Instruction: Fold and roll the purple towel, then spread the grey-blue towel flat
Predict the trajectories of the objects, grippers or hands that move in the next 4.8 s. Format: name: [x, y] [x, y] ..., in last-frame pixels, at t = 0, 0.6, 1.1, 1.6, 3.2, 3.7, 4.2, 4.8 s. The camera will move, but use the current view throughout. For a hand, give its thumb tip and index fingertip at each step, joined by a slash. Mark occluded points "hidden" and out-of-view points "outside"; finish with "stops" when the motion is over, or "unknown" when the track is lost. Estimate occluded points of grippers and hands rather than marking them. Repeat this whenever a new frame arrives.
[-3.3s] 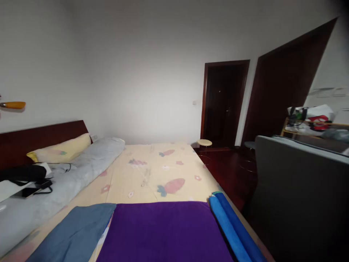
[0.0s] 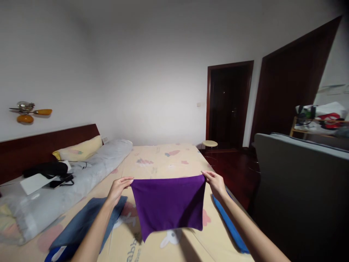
purple towel: [169, 204] [168, 205] [169, 201] [168, 206] [180, 237] stops
left hand: [133, 181]/[133, 178] [134, 182]/[133, 178] [133, 182]/[132, 180] [134, 180]/[133, 182] outside outside/[166, 249] outside/[159, 252] outside/[180, 245]

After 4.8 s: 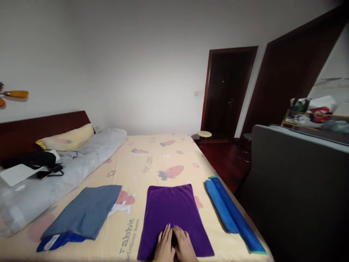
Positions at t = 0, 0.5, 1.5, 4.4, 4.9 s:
purple towel: [172, 219] [172, 219] [172, 219] hidden [171, 211]
left hand: [168, 250]/[173, 228] [152, 246]/[156, 233] [166, 219]/[171, 206] unknown
right hand: [180, 248]/[171, 229] [198, 240]/[194, 231] [173, 220]/[167, 209] unknown

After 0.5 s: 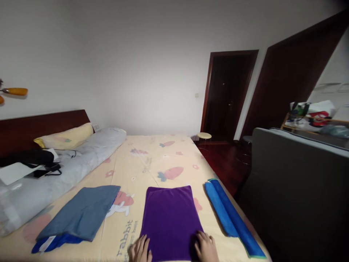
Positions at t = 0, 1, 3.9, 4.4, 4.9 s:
purple towel: [171, 221] [171, 221] hidden [170, 212] [171, 214]
left hand: [150, 248]/[154, 235] [165, 221]/[170, 207] unknown
right hand: [197, 242]/[193, 234] [172, 221]/[166, 210] unknown

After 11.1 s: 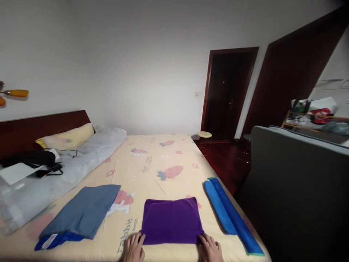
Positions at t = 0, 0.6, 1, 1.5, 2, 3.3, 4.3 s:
purple towel: [171, 221] [171, 220] [172, 229] [171, 227] [171, 225] [171, 225] [168, 232]
left hand: [139, 251]/[145, 235] [139, 243]/[146, 230] [134, 255]/[142, 248] [136, 237]/[140, 232] [166, 249]/[171, 233] [137, 243]/[147, 229] [135, 232]/[138, 225]
right hand: [204, 249]/[197, 235] [204, 241]/[197, 231] [208, 252]/[201, 243] [203, 236]/[200, 230] [180, 244]/[173, 232] [204, 241]/[196, 230] [199, 226]/[198, 223]

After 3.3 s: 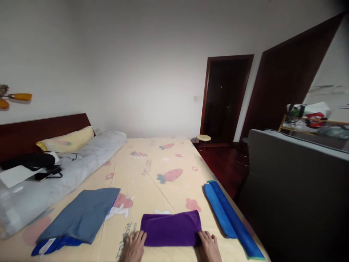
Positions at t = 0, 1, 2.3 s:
purple towel: [171, 229] [167, 236] [168, 234]
left hand: [137, 247]/[146, 234] [135, 236]/[137, 230] [137, 246]/[144, 229]
right hand: [204, 246]/[196, 234] [199, 229]/[198, 227] [196, 237]/[190, 224]

